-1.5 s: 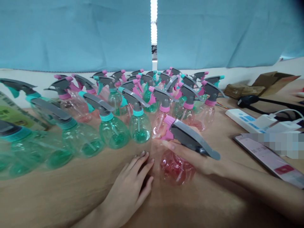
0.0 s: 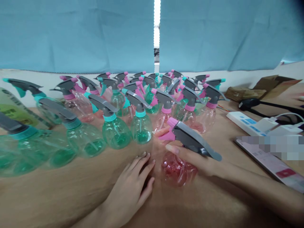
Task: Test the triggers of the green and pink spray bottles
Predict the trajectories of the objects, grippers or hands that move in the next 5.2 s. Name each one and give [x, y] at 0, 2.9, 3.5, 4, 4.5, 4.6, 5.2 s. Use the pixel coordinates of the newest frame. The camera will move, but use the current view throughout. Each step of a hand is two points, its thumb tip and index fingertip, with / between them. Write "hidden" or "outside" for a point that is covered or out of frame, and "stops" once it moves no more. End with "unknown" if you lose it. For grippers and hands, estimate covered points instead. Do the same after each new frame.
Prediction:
right hand: [166, 148]/[158, 158] [170, 143]/[165, 145] [167, 144]/[174, 158] unknown

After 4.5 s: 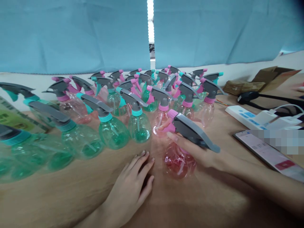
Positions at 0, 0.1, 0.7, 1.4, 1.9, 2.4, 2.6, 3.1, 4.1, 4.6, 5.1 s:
pink spray bottle: [181, 153] [181, 153] [182, 151] [181, 152] [181, 150] [206, 151] [239, 131] [228, 103] [223, 111] stops
left hand: [150, 176]/[155, 161] [150, 176]/[155, 161] [150, 176]/[155, 161] [149, 175]/[154, 161] [150, 175]/[155, 161] [157, 176]/[163, 163] [177, 173]/[182, 161] [209, 156]/[214, 148] [178, 171]/[184, 159] outside/[63, 216] outside

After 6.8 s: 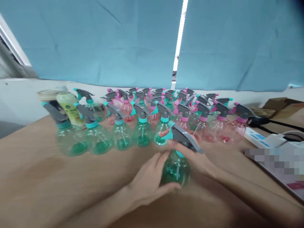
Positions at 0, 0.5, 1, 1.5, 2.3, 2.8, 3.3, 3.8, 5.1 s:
green spray bottle: [177, 161] [182, 155] [182, 152] stops
left hand: [180, 184]/[171, 151] [164, 186]/[166, 159] [163, 184]/[166, 157] [162, 180]/[165, 156] [161, 177]/[165, 157] stops
right hand: [169, 142]/[164, 136] [175, 141]/[171, 140] [174, 142]/[169, 139] [175, 142]/[174, 142] [175, 142]/[168, 134] [174, 142]/[167, 131] [175, 143]/[168, 134] [176, 143]/[168, 135] [178, 141]/[172, 146]

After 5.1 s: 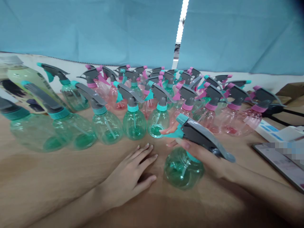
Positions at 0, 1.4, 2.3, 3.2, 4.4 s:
right hand: [178, 142]/[168, 147] [179, 145]/[169, 149] [179, 145]/[177, 158] [177, 143]/[171, 150] [175, 148]/[165, 150]

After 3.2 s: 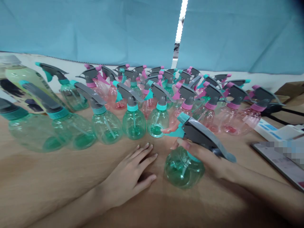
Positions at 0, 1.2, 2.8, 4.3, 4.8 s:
right hand: [176, 142]/[171, 149] [174, 147]/[164, 149] [175, 145]/[163, 136] [175, 145]/[163, 146] [176, 143]/[169, 150]

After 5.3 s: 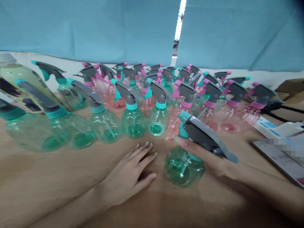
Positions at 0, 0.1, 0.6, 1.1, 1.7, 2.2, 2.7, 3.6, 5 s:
green spray bottle: [185, 158] [185, 158] [193, 159] [203, 171] hidden hidden outside hidden hidden
green spray bottle: [30, 129] [30, 129] [30, 129] [30, 129] [30, 129] [30, 129] [33, 138] [37, 139] [174, 167]
left hand: [155, 174]/[158, 154] [155, 175]/[158, 154] [154, 175]/[157, 154] [160, 190]/[163, 155] outside/[73, 191] outside outside unknown
right hand: [177, 140]/[177, 143] [178, 140]/[177, 145] [176, 144]/[165, 128] [170, 145]/[162, 130] outside unknown

